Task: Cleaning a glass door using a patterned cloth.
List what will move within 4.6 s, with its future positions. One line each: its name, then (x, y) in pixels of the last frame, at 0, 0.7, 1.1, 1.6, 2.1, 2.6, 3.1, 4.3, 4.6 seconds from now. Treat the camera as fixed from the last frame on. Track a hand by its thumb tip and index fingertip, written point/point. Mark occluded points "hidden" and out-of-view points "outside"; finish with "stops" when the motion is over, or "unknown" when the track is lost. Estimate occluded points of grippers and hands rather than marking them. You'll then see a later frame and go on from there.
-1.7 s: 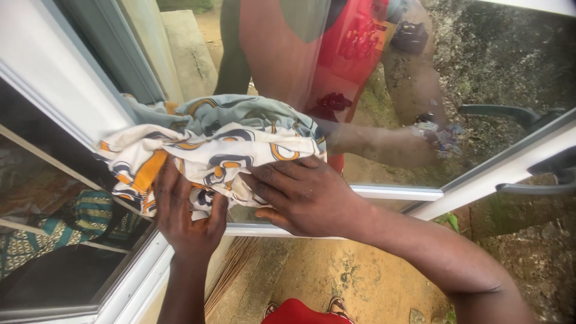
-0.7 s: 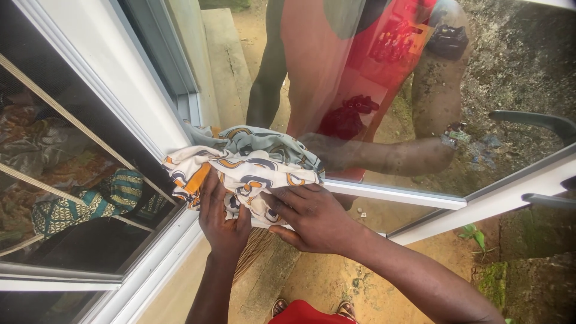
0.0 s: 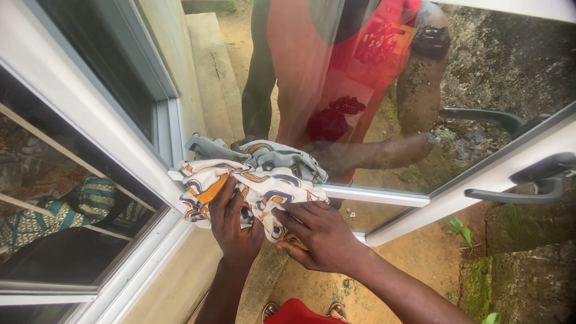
white cloth with orange and navy pattern: (250, 192) (325, 196) (353, 199) (390, 206) (414, 210) (419, 187) (434, 137) (441, 85) (405, 73)
left hand: (252, 207)/(242, 187) (327, 212)/(325, 191) (356, 217)/(360, 195) (407, 241)/(410, 209) (442, 244)/(431, 210) (437, 208)/(437, 185) (453, 174)/(460, 153) (444, 145)/(460, 85) (412, 139)/(401, 72)
right hand: (281, 246)/(277, 212) (352, 248)/(351, 216) (376, 252)/(384, 223) (409, 258)/(420, 233) (455, 270)/(452, 236) (520, 296)/(503, 273) (548, 309)/(525, 278) (432, 204)/(498, 130) (404, 190)/(484, 112)

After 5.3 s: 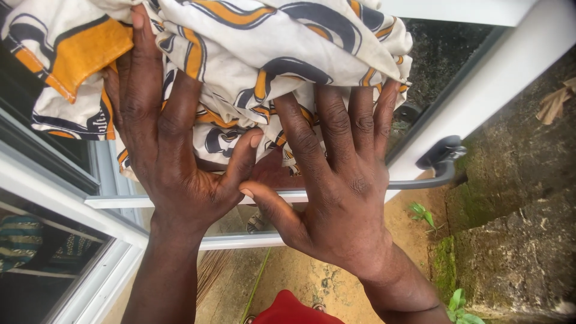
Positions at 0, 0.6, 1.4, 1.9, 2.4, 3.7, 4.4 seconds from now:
white cloth with orange and navy pattern: (220, 72) (85, 84) outside (21, 135) (78, 179) (200, 193) (278, 190)
left hand: (259, 131)/(197, 73) (144, 147)/(39, 84) (78, 161)/outside (109, 184)/(29, 150) (131, 208)/(86, 186) (234, 211)/(198, 195) (306, 208)/(276, 191)
right hand: (242, 189)/(282, 96) (123, 189)/(128, 99) (41, 210)/(9, 128) (82, 227)/(57, 168) (113, 249)/(105, 204) (231, 246)/(223, 211) (306, 242)/(305, 209)

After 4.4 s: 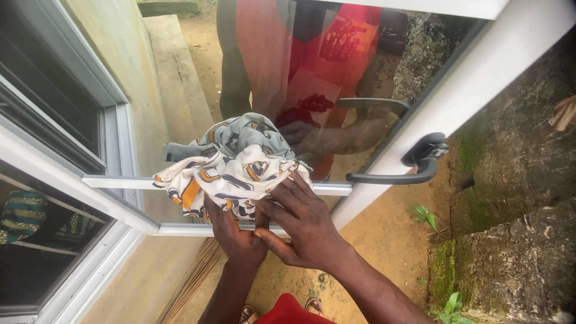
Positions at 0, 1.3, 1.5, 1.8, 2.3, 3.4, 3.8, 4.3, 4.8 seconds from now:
white cloth with orange and navy pattern: (234, 182) (302, 166) (289, 146) (280, 104) (287, 78) (310, 46) (258, 24) (166, 22) (84, 22)
left hand: (265, 202)/(232, 182) (332, 182)/(301, 168) (328, 161)/(299, 148) (326, 136)/(294, 106) (306, 98)/(290, 50) (325, 127)/(288, 63) (277, 109)/(230, 40) (208, 101)/(147, 35) (144, 111)/(62, 43)
right hand: (258, 236)/(258, 203) (390, 269)/(386, 248) (394, 265)/(390, 247) (397, 253)/(396, 241) (425, 263)/(413, 234) (320, 213)/(388, 92) (262, 180)/(336, 50) (181, 160)/(233, 41) (110, 162)/(138, 46)

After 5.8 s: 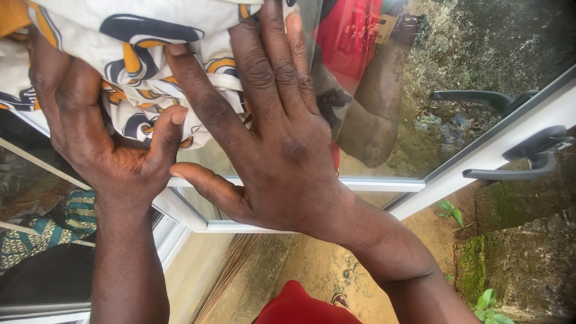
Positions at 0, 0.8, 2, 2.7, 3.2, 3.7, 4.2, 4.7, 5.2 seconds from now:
white cloth with orange and navy pattern: (153, 54) (117, 96) (152, 173) (195, 185) (249, 185) (310, 181) (383, 182) (426, 188) (430, 180)
left hand: (186, 119)/(107, 53) (187, 155)/(123, 115) (196, 192)/(171, 176) (230, 201)/(205, 186) (275, 195)/(253, 182) (328, 185)/(310, 170) (410, 199)/(391, 181) (442, 207)/(427, 187) (434, 203)/(425, 185)
right hand: (167, 171)/(178, 57) (152, 203)/(156, 121) (173, 242)/(180, 186) (212, 248)/(216, 199) (272, 243)/(277, 199) (340, 237)/(344, 196) (408, 238)/(413, 196) (444, 247)/(459, 204) (449, 238)/(469, 198)

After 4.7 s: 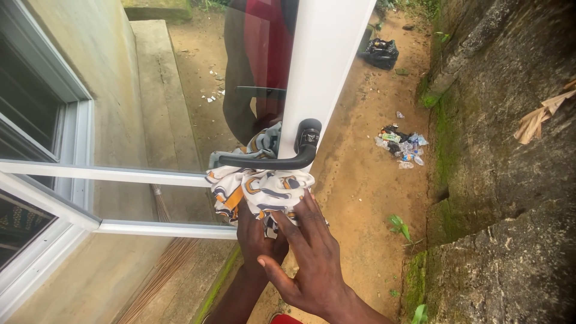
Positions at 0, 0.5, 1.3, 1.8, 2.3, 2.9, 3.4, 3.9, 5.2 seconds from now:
white cloth with orange and navy pattern: (261, 193) (267, 185) (224, 156) (225, 134) (203, 80) (149, 46) (110, 24) (72, 15) outside
left hand: (290, 217)/(272, 193) (286, 212)/(273, 191) (255, 197)/(240, 172) (247, 167)/(251, 144) (232, 119)/(228, 106) (193, 129)/(174, 61) (166, 97)/(129, 19) (129, 89)/(85, 11) (24, 64)/outside
right hand: (260, 258)/(277, 211) (267, 249)/(284, 205) (220, 214)/(248, 180) (248, 221)/(263, 199) (190, 219)/(217, 169) (165, 176)/(229, 93) (129, 128)/(171, 24) (105, 120)/(137, 19) outside

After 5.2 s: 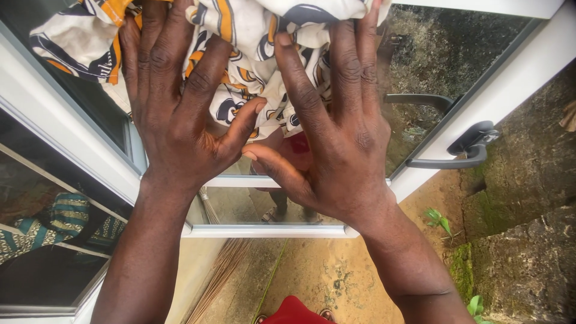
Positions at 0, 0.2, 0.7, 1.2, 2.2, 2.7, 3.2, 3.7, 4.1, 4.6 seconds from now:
white cloth with orange and navy pattern: (220, 50) (191, 44) (127, 50) (76, 53) (62, 94) (96, 137) (124, 164) (148, 181) (179, 186) (234, 188)
left hand: (260, 104)/(230, 42) (240, 103)/(203, 40) (182, 100)/(137, 43) (137, 96)/(75, 44) (138, 146)/(80, 104) (154, 174)/(114, 152) (166, 195)/(137, 179) (185, 205)/(162, 192) (210, 203)/(190, 194) (259, 207)/(237, 198)
right hand: (244, 151)/(284, 52) (223, 149)/(257, 49) (164, 151)/(178, 47) (127, 153)/(107, 49) (112, 200)/(91, 127) (127, 227)/(116, 164) (142, 244)/(140, 188) (163, 252)/(164, 199) (194, 253)/(198, 203) (254, 254)/(261, 209)

